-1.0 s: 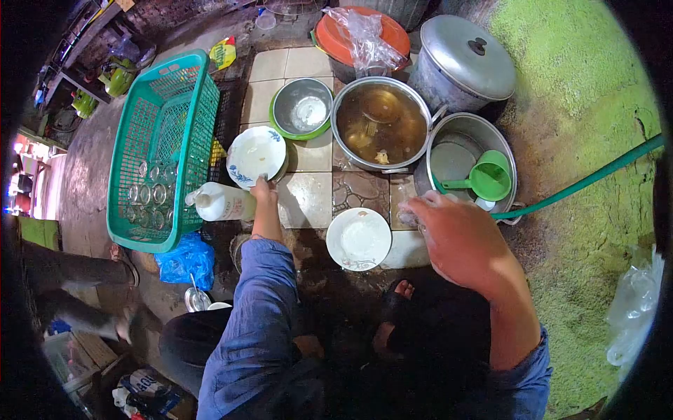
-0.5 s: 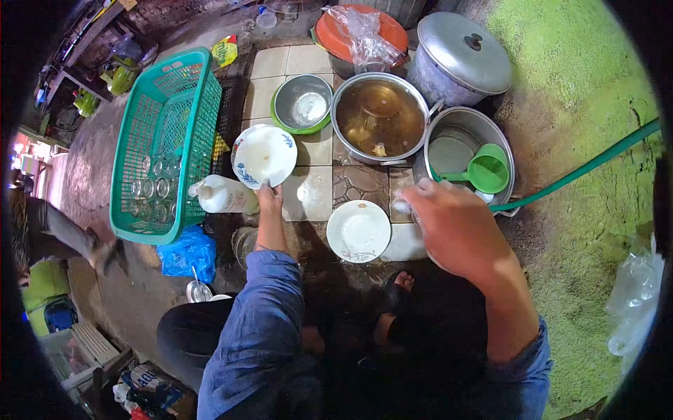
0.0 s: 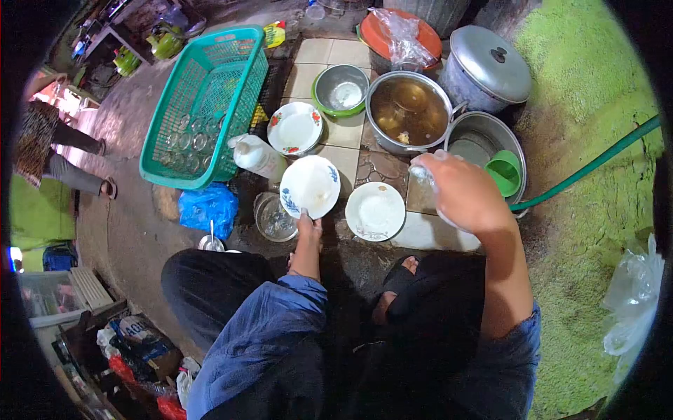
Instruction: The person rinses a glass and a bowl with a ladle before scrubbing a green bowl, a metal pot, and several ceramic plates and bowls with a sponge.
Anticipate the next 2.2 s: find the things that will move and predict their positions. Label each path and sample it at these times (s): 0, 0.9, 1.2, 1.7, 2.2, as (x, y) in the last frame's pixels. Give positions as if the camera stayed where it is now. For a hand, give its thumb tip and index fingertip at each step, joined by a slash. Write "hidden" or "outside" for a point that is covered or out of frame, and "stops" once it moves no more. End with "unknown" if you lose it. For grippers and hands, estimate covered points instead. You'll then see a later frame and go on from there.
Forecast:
white plate with blue flowers: (310, 188) (367, 164) (357, 172) (376, 174) (378, 174)
soapy sponge: (423, 171) (428, 132) (428, 132) (372, 138) (432, 113)
left hand: (303, 205)/(298, 200) (326, 173)/(332, 167) (296, 165)/(327, 152) (303, 161)/(353, 151) (306, 163)/(346, 147)
right hand: (445, 183)/(426, 164) (409, 141)/(409, 122) (409, 130)/(423, 135) (353, 170)/(342, 130) (395, 133)/(418, 89)

